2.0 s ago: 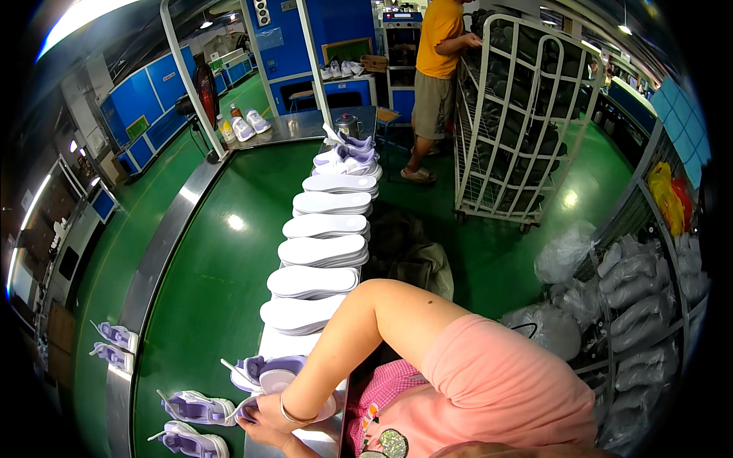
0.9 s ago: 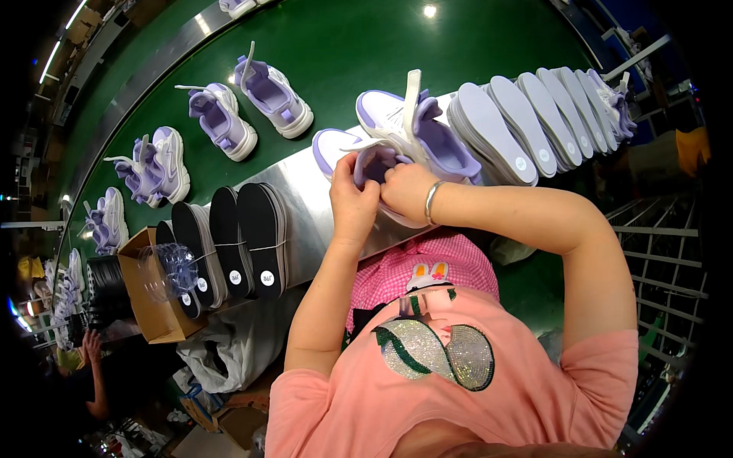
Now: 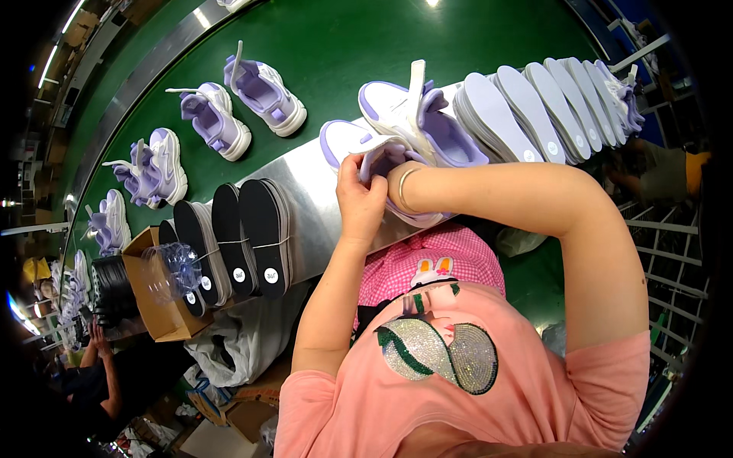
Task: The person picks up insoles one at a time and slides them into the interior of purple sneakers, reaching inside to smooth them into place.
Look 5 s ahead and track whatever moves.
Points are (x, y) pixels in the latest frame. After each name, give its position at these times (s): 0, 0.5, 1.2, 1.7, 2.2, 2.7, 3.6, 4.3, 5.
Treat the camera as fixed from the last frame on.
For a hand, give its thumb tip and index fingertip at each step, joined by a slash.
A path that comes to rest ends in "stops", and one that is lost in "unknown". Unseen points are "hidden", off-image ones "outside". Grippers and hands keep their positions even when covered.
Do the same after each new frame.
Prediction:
purple and white sneaker: (372, 160) (376, 165) (368, 176) (374, 167) (368, 164) (371, 165) (377, 183) (361, 183) (328, 164)
purple and white sneaker: (420, 126) (420, 126) (420, 126) (420, 126) (420, 126) (420, 126) (420, 126) (413, 140) (424, 133)
left hand: (377, 177)/(370, 157) (376, 177)/(369, 156) (362, 195)/(353, 173) (355, 153)/(367, 154) (364, 160)/(367, 155) (372, 175)/(365, 158) (367, 205)/(359, 186) (338, 182)/(324, 165) (382, 215)/(376, 200)
right hand: (387, 198)/(381, 190) (429, 221)/(427, 217) (407, 217)/(404, 212) (385, 204)/(395, 201) (376, 199)/(374, 189) (371, 195)/(364, 181) (431, 245)/(420, 234) (450, 192)/(442, 178) (530, 132)/(542, 116)

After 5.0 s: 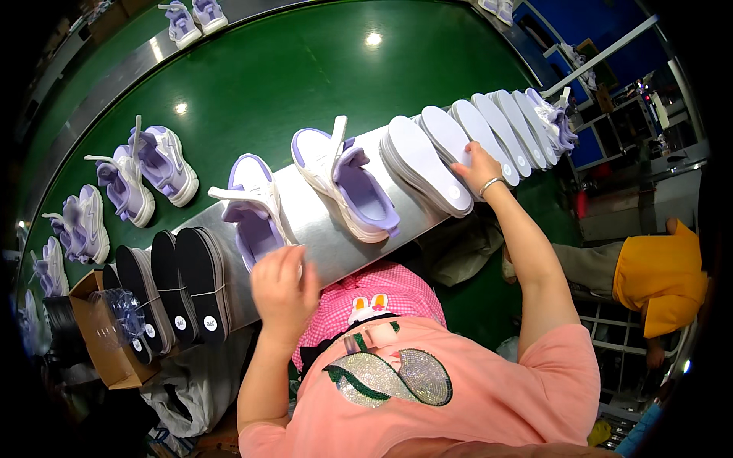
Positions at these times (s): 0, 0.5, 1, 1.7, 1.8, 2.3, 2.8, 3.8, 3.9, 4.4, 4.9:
purple and white sneaker: (345, 183) (345, 183) (350, 193) (343, 209) (341, 209) (345, 210) (350, 210) (349, 212) (349, 209) (348, 217) (351, 214)
pale lavender insole: (452, 140) (354, 207) (438, 228) (389, 223) (381, 218) (370, 212) (370, 216) (371, 223) (371, 221) (369, 225) (375, 227)
left hand: (309, 266)/(301, 252) (387, 225)/(383, 198) (371, 175)/(330, 148) (346, 193)/(332, 187) (344, 191)/(330, 186) (347, 197)/(334, 194) (348, 198)/(337, 191) (346, 194)/(331, 185) (344, 191)/(330, 183) (336, 196)/(337, 197) (334, 351)/(339, 335)
right hand: (457, 167)/(469, 150) (404, 258)/(402, 248) (435, 225)/(436, 235) (423, 245)/(431, 235) (412, 240)/(421, 232) (373, 229)/(377, 226) (378, 229)/(374, 221) (405, 248)/(386, 238) (408, 245)/(394, 237) (397, 252)/(388, 244) (421, 329)/(407, 324)

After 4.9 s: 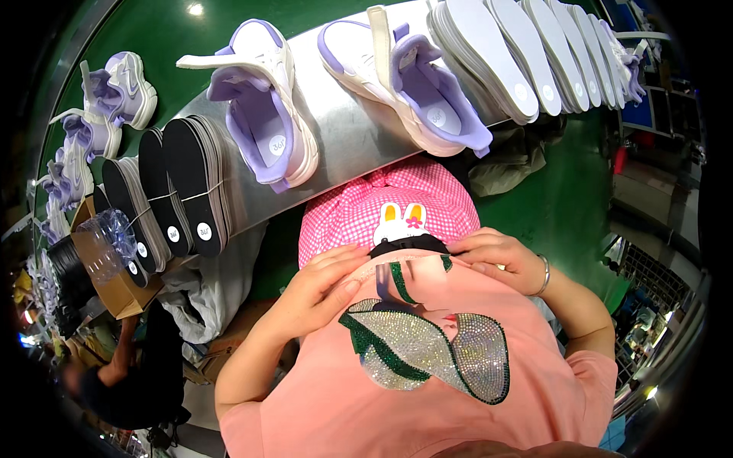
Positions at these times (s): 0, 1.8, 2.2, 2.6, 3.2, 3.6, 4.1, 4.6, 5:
purple and white sneaker: (262, 105) (262, 105) (262, 105) (262, 105) (262, 105) (262, 105) (262, 105) (260, 67) (257, 63)
purple and white sneaker: (403, 88) (386, 88) (395, 120) (395, 90) (398, 88) (399, 82) (387, 87) (365, 60) (350, 54)
left hand: (357, 285)/(367, 261) (401, 57)/(393, 55) (415, 108)/(399, 93) (408, 79)/(397, 72) (399, 78)/(392, 65) (409, 71)/(405, 60) (322, 139)/(293, 105) (389, 84)/(335, 30) (377, 64)/(338, 31)
right hand: (476, 269)/(459, 258) (452, 170)/(444, 152) (451, 178)/(435, 163) (414, 134)/(409, 128) (438, 129)/(433, 124) (473, 164)/(463, 150) (456, 175)/(442, 154) (387, 116)/(386, 105) (369, 111)/(368, 105)

